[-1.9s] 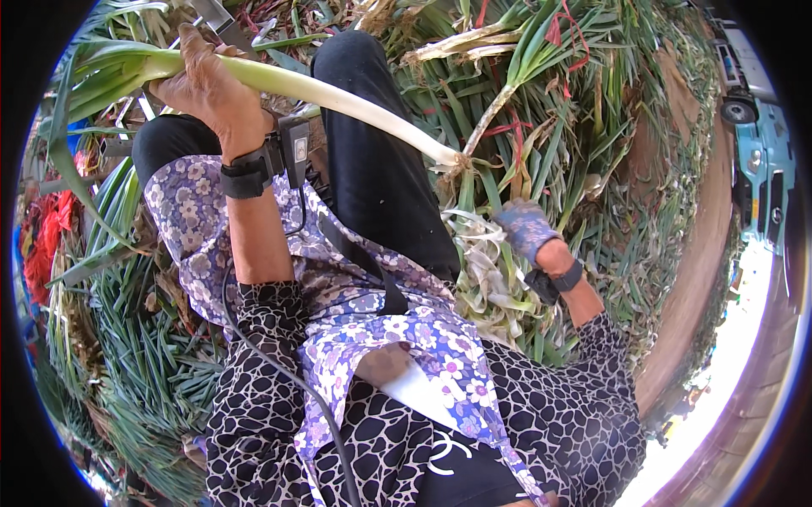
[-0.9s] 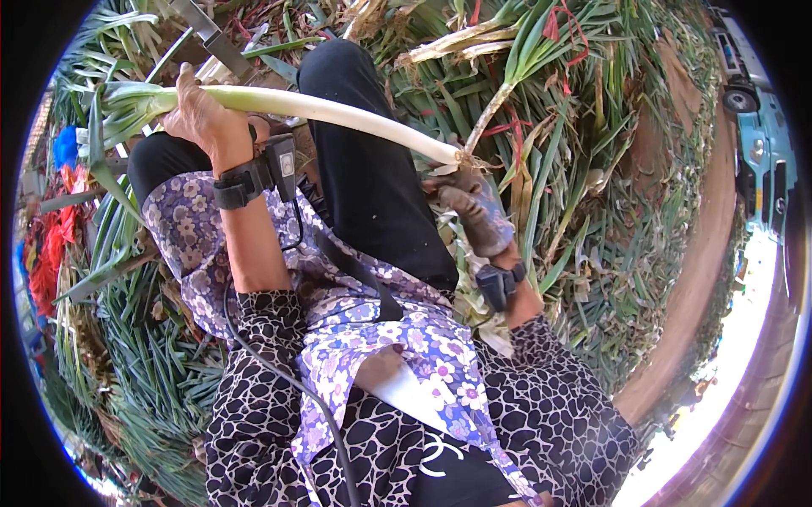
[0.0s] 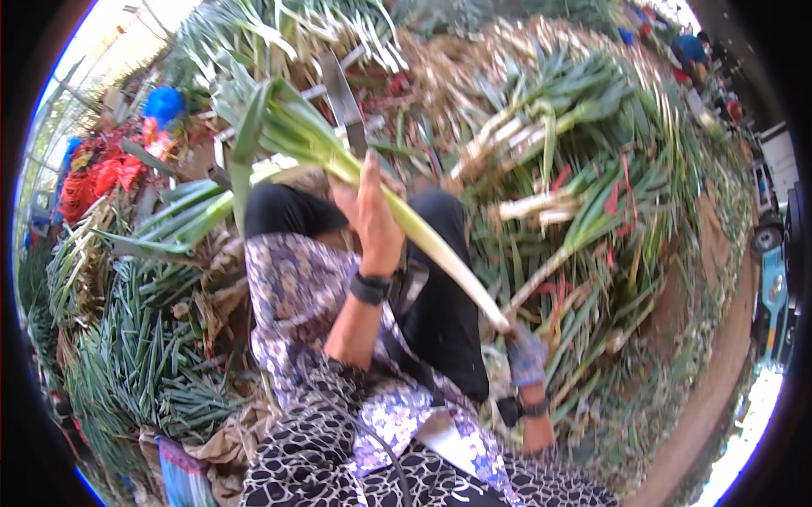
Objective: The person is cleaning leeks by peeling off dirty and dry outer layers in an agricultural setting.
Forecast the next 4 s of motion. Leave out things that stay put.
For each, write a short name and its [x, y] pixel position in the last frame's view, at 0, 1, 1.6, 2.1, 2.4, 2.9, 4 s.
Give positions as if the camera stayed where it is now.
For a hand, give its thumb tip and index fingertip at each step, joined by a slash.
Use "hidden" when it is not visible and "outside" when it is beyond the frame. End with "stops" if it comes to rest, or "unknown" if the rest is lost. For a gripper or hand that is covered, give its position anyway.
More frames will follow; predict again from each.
peeled white leek with green leaves: [381, 196] [434, 129] hidden hidden hidden hidden hidden
leek with dirty outer skin and fanned leaves: [566, 251] [566, 251] [566, 251] [566, 251] [566, 251] [571, 277] [566, 189]
left hand: [359, 153]/[354, 161] [486, 182]/[477, 177] [500, 56]/[505, 67] [524, 160]/[532, 167] [503, 137]/[507, 146] [562, 210]/[555, 212] [573, 203]/[568, 174]
right hand: [506, 337]/[513, 324] [492, 339]/[501, 329] [496, 363]/[503, 354] [524, 292]/[527, 281] [538, 273]/[541, 280] [539, 302]/[547, 302] [530, 267]/[536, 266]

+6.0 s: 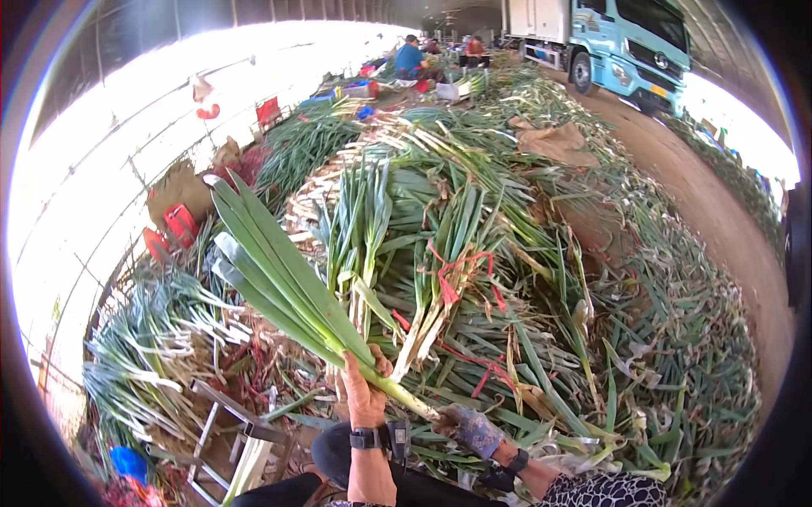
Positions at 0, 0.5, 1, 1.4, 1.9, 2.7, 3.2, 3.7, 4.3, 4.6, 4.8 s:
leek with dirty outer skin and fanned leaves: [368, 370] [393, 368] [386, 377] [362, 387] [366, 369] [390, 355] [397, 354] [369, 355] [391, 352] [382, 372] [378, 354]
left hand: [345, 350]/[368, 344] [372, 358]/[393, 348] [345, 363]/[371, 355] [317, 375]/[357, 378] [322, 363]/[366, 359] [355, 349]/[360, 333] [377, 356]/[375, 346] [406, 361]/[424, 357] [397, 343]/[386, 327] [311, 342]/[347, 329] [361, 340]/[383, 347]
right hand: [444, 427]/[443, 412] [448, 417]/[454, 397] [407, 368]/[411, 344] [433, 386]/[434, 371] [473, 433]/[478, 413] [468, 428]/[473, 417] [476, 418]/[480, 408] [467, 433]/[464, 438] [479, 430]/[483, 430] [481, 454]/[485, 449] [473, 447]/[474, 446]

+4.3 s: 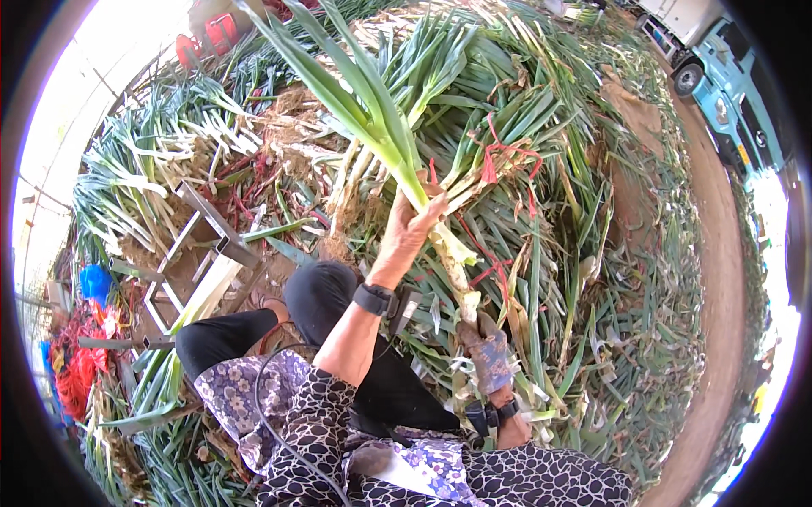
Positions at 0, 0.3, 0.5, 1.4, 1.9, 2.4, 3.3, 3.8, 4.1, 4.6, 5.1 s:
leek with dirty outer skin and fanned leaves: [417, 198] [397, 217] [400, 195] [409, 222] [383, 208] [359, 201] [375, 213] [392, 201] [376, 206] [375, 209] [338, 199]
left hand: [434, 189]/[423, 169] [331, 153]/[377, 154] [391, 170]/[412, 188] [394, 179]/[418, 189] [365, 164]/[391, 169] [339, 160]/[358, 162] [361, 172]/[379, 184] [390, 162]/[391, 177] [359, 152]/[370, 159] [357, 154]/[358, 165] [322, 163]/[329, 175]
right hand: [465, 327]/[467, 328] [453, 354]/[457, 349] [449, 342]/[447, 341] [429, 281]/[427, 263] [454, 343]/[453, 321] [484, 357]/[496, 326] [415, 306]/[416, 301] [457, 321]/[447, 305] [485, 368]/[485, 360] [528, 410]/[525, 396] [540, 412]/[547, 402]

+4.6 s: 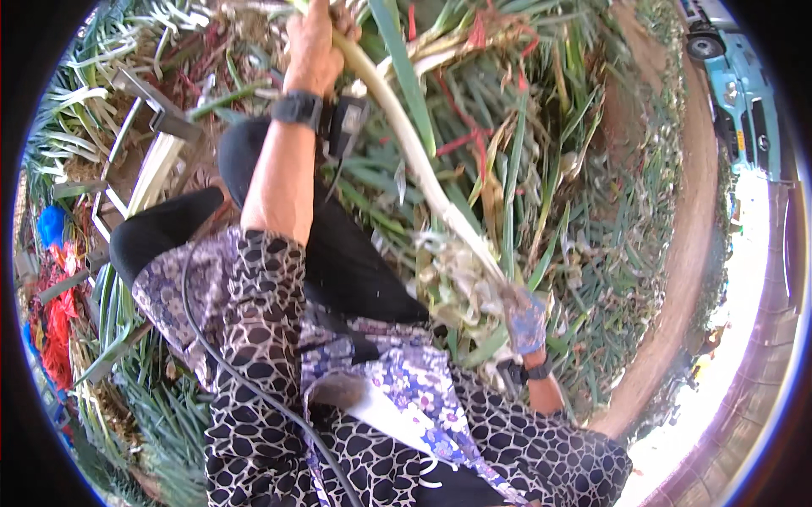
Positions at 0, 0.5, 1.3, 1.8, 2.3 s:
leek with dirty outer skin and fanned leaves: [345, 48] [300, 46] [345, 61] [330, 33] [343, 46]
left hand: outside/[328, 2] [285, 8]/[291, 21] [318, 21]/[331, 31] outside/[322, 5] outside/[316, 12]
right hand: [505, 304]/[503, 289] [515, 308]/[522, 299] [453, 209]/[478, 183] [486, 247]/[503, 229] [447, 114]/[484, 82]

